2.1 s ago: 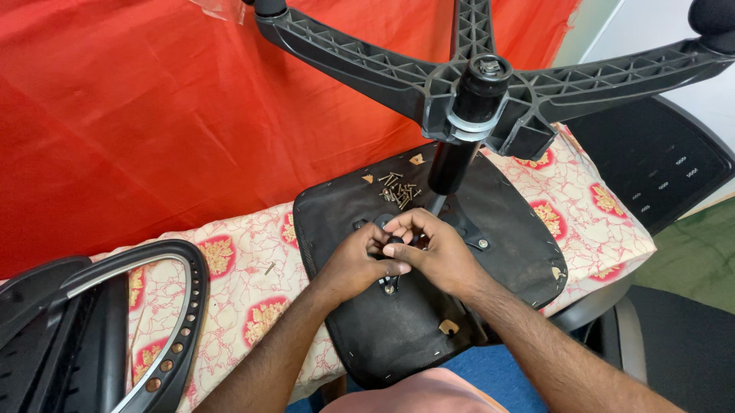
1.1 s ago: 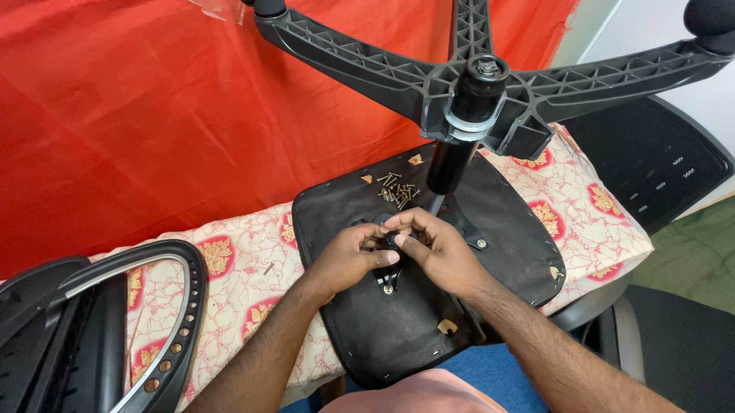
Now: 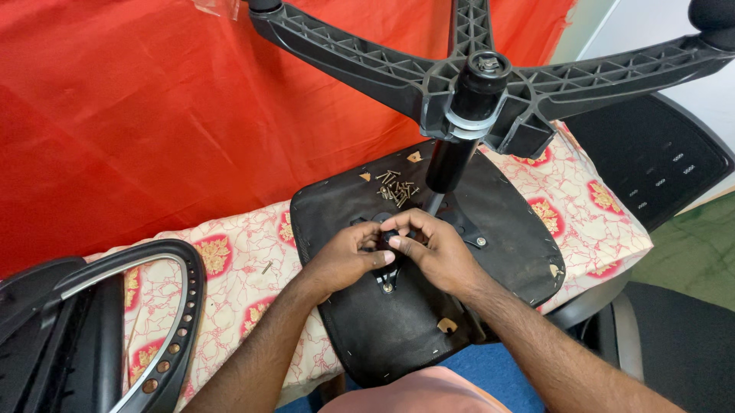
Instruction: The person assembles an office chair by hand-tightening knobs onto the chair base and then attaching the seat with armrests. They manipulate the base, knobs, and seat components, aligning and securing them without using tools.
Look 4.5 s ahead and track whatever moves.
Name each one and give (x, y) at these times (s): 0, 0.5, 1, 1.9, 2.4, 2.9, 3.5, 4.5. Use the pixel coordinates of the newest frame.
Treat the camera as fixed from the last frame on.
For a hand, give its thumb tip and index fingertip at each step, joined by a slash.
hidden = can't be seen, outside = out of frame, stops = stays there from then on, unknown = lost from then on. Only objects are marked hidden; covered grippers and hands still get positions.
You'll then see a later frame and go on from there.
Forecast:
left hand: (391, 258)/(392, 236) (400, 263)/(396, 240) (402, 262)/(389, 242) (395, 256)/(399, 238) (398, 257)/(395, 238) (399, 259)/(387, 238) (401, 259)/(386, 238) (393, 254)/(396, 220)

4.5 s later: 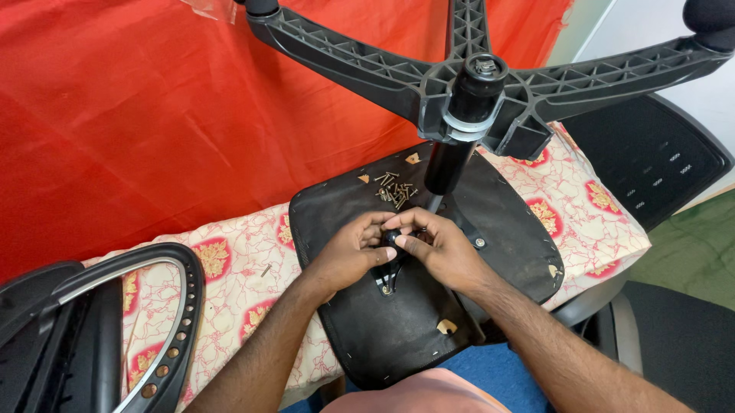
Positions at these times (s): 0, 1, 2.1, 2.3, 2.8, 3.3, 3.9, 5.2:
black-handled screwdriver: (390, 245) (428, 239) (436, 250) (435, 251) (434, 251) (432, 250) (435, 246) (536, 192)
silver mounting screw: (386, 289) (385, 289) (387, 281) (387, 282) (387, 284) (387, 272) (373, 206) hidden
left hand: (392, 255)/(395, 221) (387, 291)/(380, 263) (386, 277)/(382, 279) (377, 285)/(382, 277) (386, 284)/(385, 280) (385, 279)/(383, 275) (369, 207)/(371, 199) (492, 224)/(488, 216)
right hand: (397, 241)/(387, 227) (431, 240)/(430, 232) (432, 255)/(433, 239) (432, 255)/(432, 239) (431, 257)/(431, 240) (429, 255)/(429, 238) (431, 252)/(433, 233) (542, 188)/(542, 175)

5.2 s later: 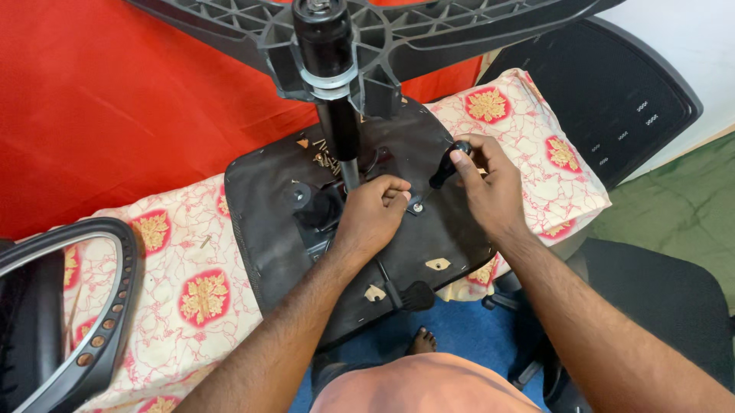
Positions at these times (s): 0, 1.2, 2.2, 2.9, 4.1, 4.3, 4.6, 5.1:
black-handled screwdriver: (450, 162) (423, 173) (433, 162) (416, 168) (423, 159) (428, 155) (428, 153) (417, 150)
left hand: (407, 196)/(407, 188) (423, 178)/(414, 151) (434, 177)/(430, 152) (412, 170)/(406, 153) (426, 168)/(424, 151) (427, 168)/(424, 153) (422, 166)/(426, 147) (420, 166)/(412, 151)
right hand: (455, 157)/(456, 144) (430, 171)/(416, 152) (428, 163)/(427, 147) (411, 160)/(406, 143) (419, 158)/(420, 144) (429, 155)/(425, 140) (425, 160)/(427, 141) (418, 154)/(409, 138)

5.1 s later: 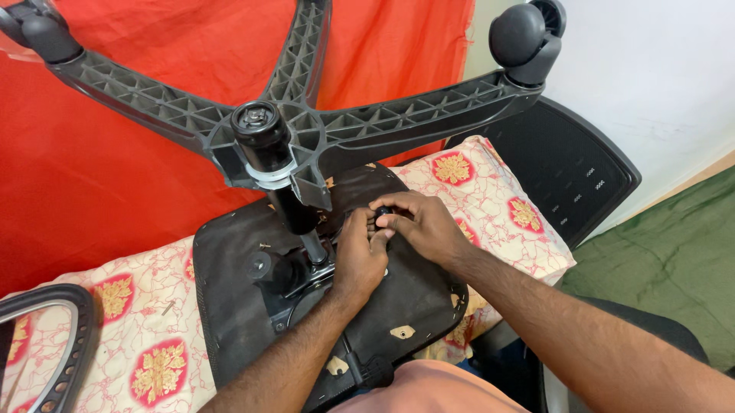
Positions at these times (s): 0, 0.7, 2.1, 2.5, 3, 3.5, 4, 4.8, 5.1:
black-handled screwdriver: (384, 217) (380, 219) (386, 224) (394, 220) (388, 223) (394, 221) (400, 219) (400, 219) (392, 224)
left hand: (387, 232)/(379, 217) (389, 234)/(368, 222) (394, 239)/(377, 223) (404, 235)/(397, 214) (400, 230)/(379, 215) (398, 236)/(400, 218) (405, 237)/(402, 218) (417, 236)/(394, 221) (404, 242)/(406, 218)
right hand: (384, 221)/(375, 206) (373, 226)/(380, 207) (376, 235)/(380, 213) (388, 229)/(386, 209) (389, 223)/(382, 206) (386, 229)/(399, 214) (391, 229)/(403, 213) (406, 227)/(394, 207) (395, 230)/(383, 209)

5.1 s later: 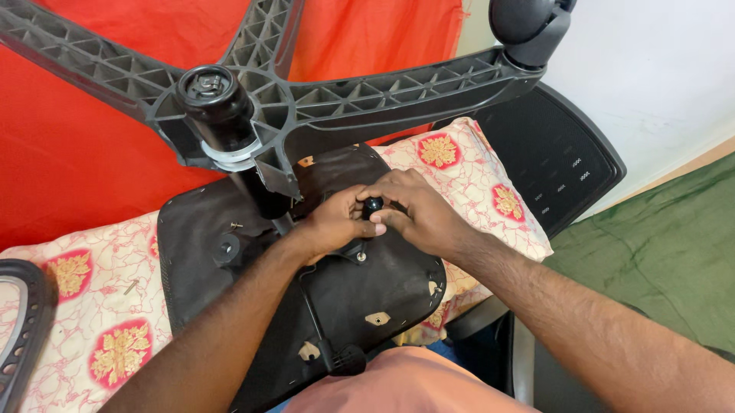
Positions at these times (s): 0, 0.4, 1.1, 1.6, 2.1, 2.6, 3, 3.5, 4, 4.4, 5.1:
left hand: (383, 231)/(386, 205) (383, 234)/(382, 212) (376, 222)/(367, 205) (371, 222)/(366, 186) (370, 232)/(371, 189) (367, 229)/(366, 206) (368, 228)/(367, 188) (375, 233)/(364, 199) (371, 231)/(362, 197) (368, 227)/(366, 187) (367, 225)/(362, 183)
right hand: (373, 219)/(361, 196) (363, 220)/(374, 202) (363, 205)/(372, 184) (366, 211)/(356, 193) (362, 220)/(354, 203) (360, 219)/(358, 201) (361, 214)/(357, 200) (362, 215)/(364, 204) (359, 219)/(368, 202) (371, 206)/(362, 201) (365, 210)/(357, 197)

